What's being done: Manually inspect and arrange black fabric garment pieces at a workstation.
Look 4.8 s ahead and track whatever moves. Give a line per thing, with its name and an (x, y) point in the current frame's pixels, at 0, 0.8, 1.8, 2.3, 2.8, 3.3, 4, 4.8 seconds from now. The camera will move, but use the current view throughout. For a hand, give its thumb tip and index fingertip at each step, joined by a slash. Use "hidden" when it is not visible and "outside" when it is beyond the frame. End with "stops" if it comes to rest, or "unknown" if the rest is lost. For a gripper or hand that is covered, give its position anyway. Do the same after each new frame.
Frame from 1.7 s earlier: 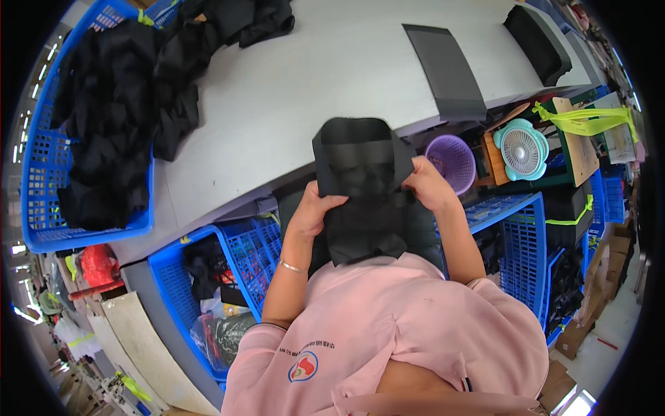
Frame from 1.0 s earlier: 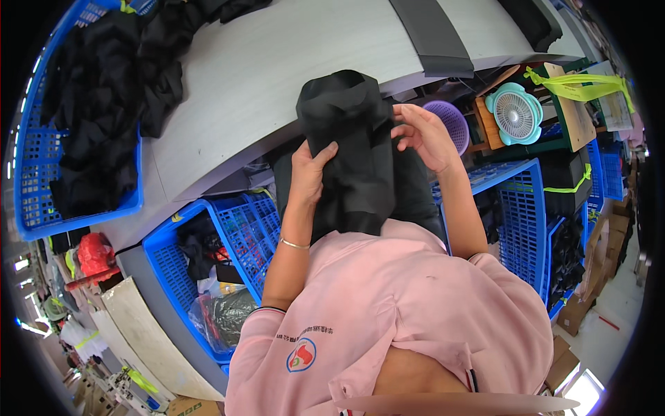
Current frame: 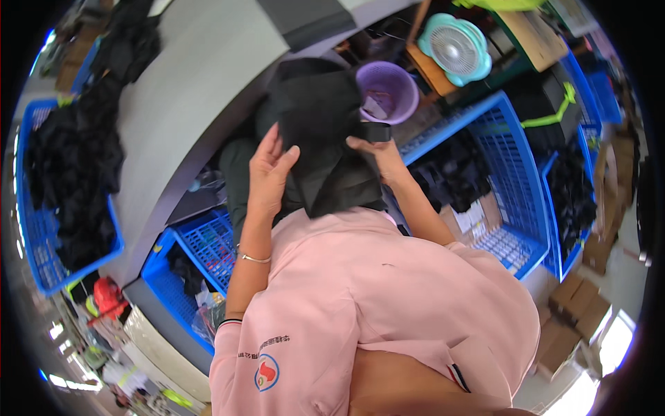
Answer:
black fabric sleeve with strap: hidden hidden hidden (136, 123) (189, 128) (199, 142) (237, 137) (245, 138)
left hand: (297, 151)/(288, 127) (350, 277)/(404, 243) (124, 106)/(114, 104) (119, 138)/(112, 139) (188, 150)/(189, 128) (231, 162)/(240, 138) (281, 200)/(292, 194) (226, 149)/(201, 122)
right hand: (357, 140)/(353, 130) (448, 191)/(448, 194) (362, 140)/(368, 127) (228, 180)/(222, 172) (208, 164)/(202, 149) (247, 153)/(250, 150) (301, 193)/(293, 179) (215, 130)/(207, 112)

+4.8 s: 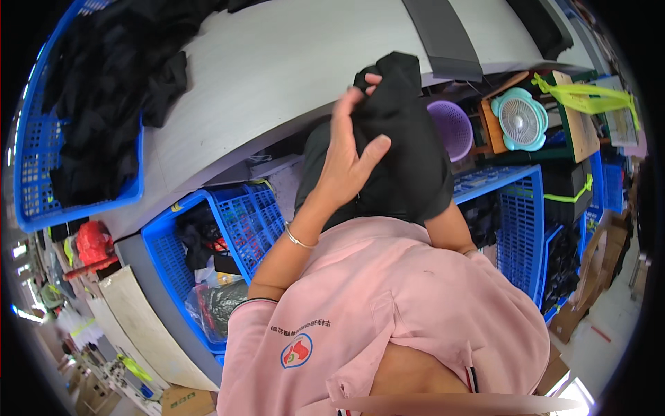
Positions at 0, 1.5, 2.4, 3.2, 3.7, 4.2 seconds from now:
black fabric sleeve with strap: (407, 140) (343, 140) (351, 167) (297, 179) (306, 155) (293, 144)
left hand: (387, 141)/(355, 96) (328, 111)/(328, 111) (358, 113)/(361, 90) (308, 130)/(305, 109) (321, 162)/(324, 129) (274, 162)/(290, 132)
right hand: (374, 115)/(371, 92) (367, 110)/(378, 79) (314, 212)/(309, 205) (359, 154)/(355, 156) (373, 93)/(364, 84) (373, 121)/(357, 112)

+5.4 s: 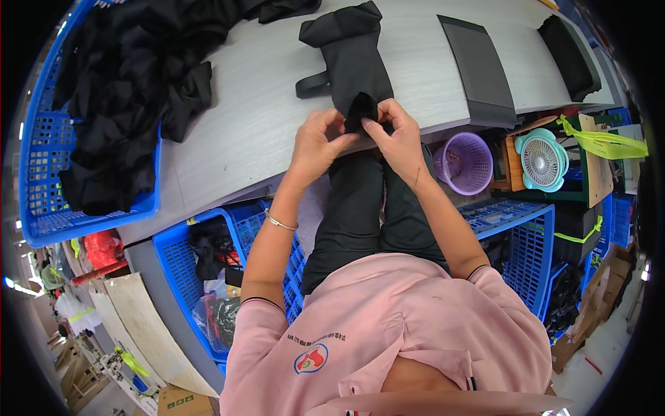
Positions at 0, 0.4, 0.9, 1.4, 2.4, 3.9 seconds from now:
black fabric sleeve with strap: (353, 67) (351, 72) (347, 70) (348, 68) (348, 68) (387, 103)
stiff black rectangular insert sheet: (479, 69) (479, 69) (479, 69) (490, 57) (387, 165) (406, 194)
left hand: (355, 135)/(346, 122) (319, 127)/(317, 105) (357, 92)/(352, 80) (412, 149)/(408, 122) (376, 162)/(366, 143) (366, 187)/(382, 160)
right hand: (366, 122)/(375, 120) (423, 94)/(430, 85) (456, 85)/(470, 78) (489, 96)/(490, 97) (414, 212)/(413, 185) (419, 138)/(405, 124)

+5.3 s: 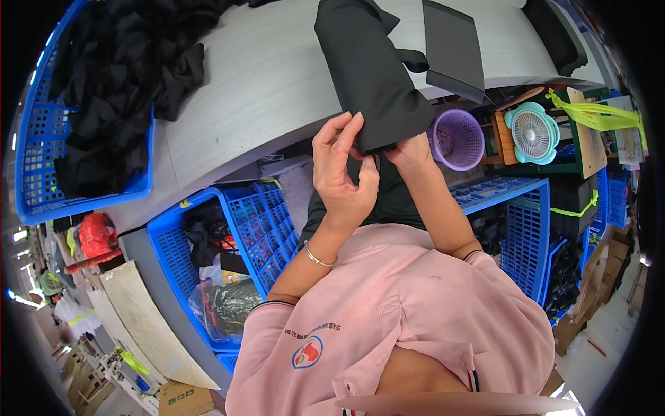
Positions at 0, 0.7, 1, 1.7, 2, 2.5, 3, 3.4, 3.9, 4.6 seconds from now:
black fabric sleeve with strap: (369, 75) (352, 66) (344, 57) (336, 78) (386, 73) (344, 129) (366, 163) (369, 161) (419, 169) (525, 216)
left hand: (358, 157)/(358, 119) (333, 138)/(338, 132) (348, 136)/(354, 129) (325, 124)/(321, 112) (287, 150)/(285, 139) (337, 148)/(341, 140) (335, 150)/(344, 139) (330, 154)/(343, 147) (365, 157)/(372, 147) (364, 171)/(365, 163)
right hand: (389, 102)/(378, 85) (349, 123)/(346, 102) (343, 125)/(337, 103) (336, 144)/(339, 131) (373, 129)/(378, 119) (414, 134)/(410, 131) (393, 142)/(388, 138) (397, 146)/(402, 131) (448, 172)/(458, 159) (520, 219)/(527, 222)

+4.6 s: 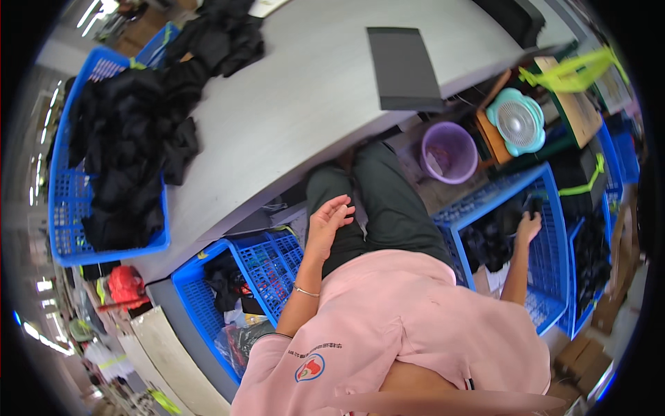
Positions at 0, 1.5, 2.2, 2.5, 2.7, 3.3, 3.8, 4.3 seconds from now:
black fabric sleeve with strap: hidden (292, 135) (328, 119) (310, 152) (307, 146) (361, 174) (364, 145) (335, 145)
left hand: (342, 206)/(345, 198) (305, 182)/(273, 168) (343, 157)/(347, 137) (368, 195)/(373, 174) (363, 203)/(367, 185) (314, 157)/(310, 153) (365, 185)/(334, 162) (299, 137)/(304, 135)
right hand: (525, 211)/(534, 212) (313, 155)/(307, 140) (355, 182)/(354, 167) (322, 127)/(321, 111) (311, 125)/(309, 112) (329, 166)/(322, 144) (338, 146)/(329, 130) (324, 147)/(317, 139)

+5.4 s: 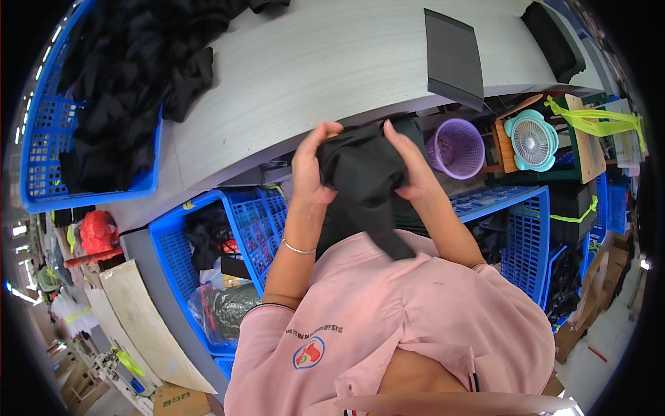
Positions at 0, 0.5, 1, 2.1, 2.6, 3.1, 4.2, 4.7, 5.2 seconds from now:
black fabric sleeve with strap: (364, 179) (378, 185) (377, 162) (323, 203) (318, 187) (312, 150) (348, 73) (346, 68) (349, 65)
left hand: (315, 126)/(336, 125) (350, 181)/(383, 177) (366, 188)/(364, 163) (335, 147)/(336, 127) (351, 174)/(348, 150) (299, 147)/(302, 127) (337, 99)/(339, 88) (363, 118)/(361, 110) (371, 114)/(367, 107)
right hand: (388, 121)/(364, 135) (333, 177)/(330, 174) (338, 188)/(334, 179) (370, 166)/(373, 184) (355, 164)/(351, 132) (376, 125)/(382, 124) (385, 102)/(389, 94) (380, 99)/(377, 94) (375, 102)/(374, 96)

